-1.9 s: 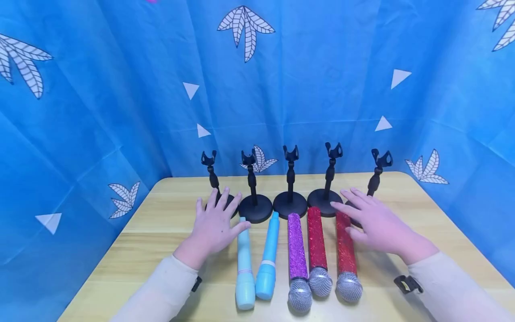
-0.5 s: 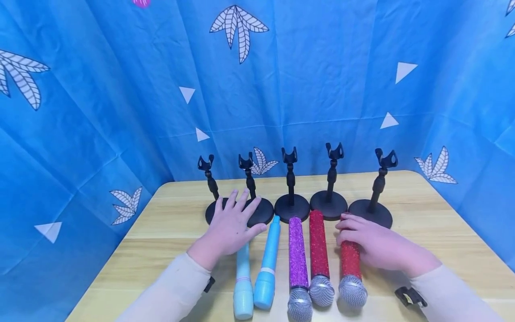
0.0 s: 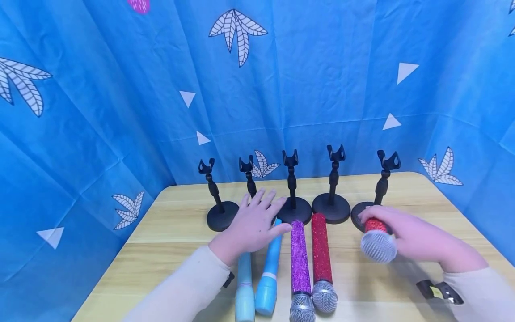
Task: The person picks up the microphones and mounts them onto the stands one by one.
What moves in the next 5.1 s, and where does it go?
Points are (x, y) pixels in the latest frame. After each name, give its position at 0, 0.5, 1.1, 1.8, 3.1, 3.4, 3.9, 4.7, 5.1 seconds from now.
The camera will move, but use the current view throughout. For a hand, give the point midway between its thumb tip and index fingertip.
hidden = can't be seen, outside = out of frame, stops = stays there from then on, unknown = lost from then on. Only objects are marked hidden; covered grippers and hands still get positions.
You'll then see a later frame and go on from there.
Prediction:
red glitter microphone: (376, 233) (405, 206) (424, 198) (428, 194) (405, 174) (393, 181) (391, 175) (391, 195) (386, 199)
black microphone stand: (381, 190) (381, 190) (381, 190) (382, 199) (373, 230) stops
left hand: (287, 211) (342, 195) (377, 166) (392, 189) (385, 227) (384, 226) (385, 225) (387, 227) (382, 222)
right hand: (364, 234) (392, 213) (409, 205) (413, 203) (380, 176) (373, 188) (367, 193) (372, 201) (366, 207)

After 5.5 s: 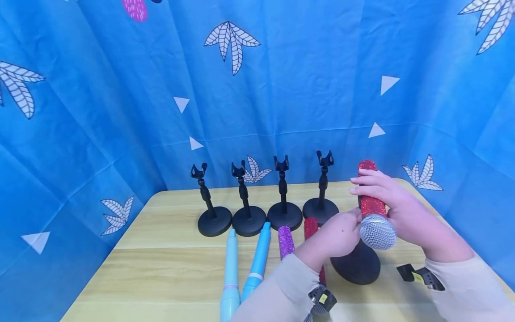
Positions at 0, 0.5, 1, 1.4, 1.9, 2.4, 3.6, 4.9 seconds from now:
red glitter microphone: (372, 202) (372, 202) (372, 200) (372, 200) (371, 200) (370, 198) (371, 199) (374, 191)
right hand: (355, 208) (354, 210) (376, 191) (364, 245) (357, 255) (356, 256) (352, 258) (350, 260)

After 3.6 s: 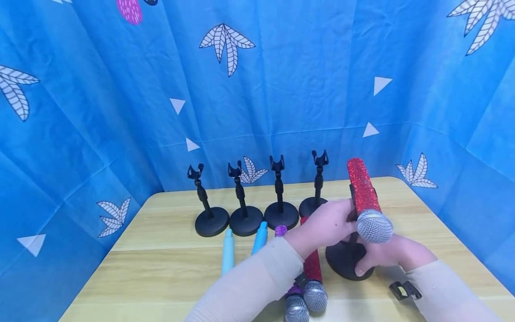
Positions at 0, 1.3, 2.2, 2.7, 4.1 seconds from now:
red glitter microphone: (365, 197) (368, 189) (367, 174) stops
black microphone stand: (355, 233) (355, 229) (356, 222) stops
left hand: (361, 221) (363, 213) (359, 196) stops
right hand: (347, 256) (346, 258) (350, 233) (349, 221) (348, 222)

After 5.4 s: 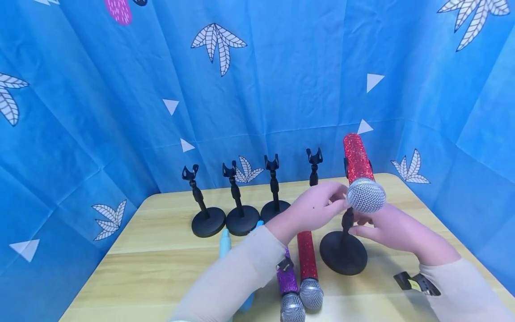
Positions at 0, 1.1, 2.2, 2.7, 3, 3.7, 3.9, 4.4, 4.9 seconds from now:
red glitter microphone: (360, 170) (366, 161) (370, 134) stops
black microphone stand: (348, 219) (347, 205) (352, 175) (351, 175) (351, 176) (330, 172) stops
red glitter microphone: (307, 260) (307, 260) (307, 260) (307, 260) (307, 260) (307, 260) (305, 261) (310, 242) (335, 204)
left hand: (348, 198) (340, 260) (350, 227) (349, 222) (338, 217) (277, 213) (271, 214) (278, 207) (301, 194)
right hand: (347, 225) (351, 257) (353, 216) (352, 214) (347, 212) (306, 236) (302, 249) (307, 237) (326, 207)

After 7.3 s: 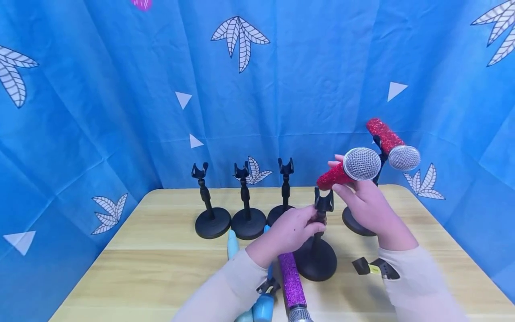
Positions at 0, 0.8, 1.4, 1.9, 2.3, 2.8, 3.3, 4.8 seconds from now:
red glitter microphone: (343, 173) (326, 178) (328, 184) (326, 194) (325, 201) stops
right hand: (330, 172) (310, 193) (310, 196) (311, 197) (310, 202) (310, 201) (312, 204) (316, 262)

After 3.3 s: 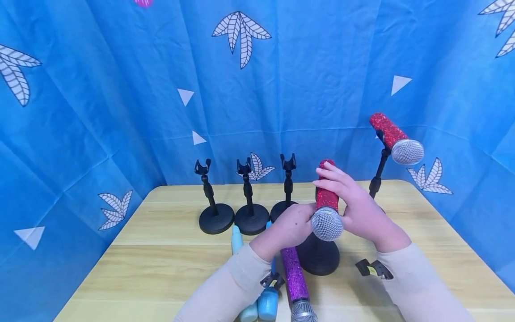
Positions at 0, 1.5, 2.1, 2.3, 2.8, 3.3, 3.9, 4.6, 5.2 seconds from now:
right hand: (314, 200) (318, 257) (320, 258) (320, 259) (319, 256) (319, 258) (320, 257) (319, 255) (315, 241)

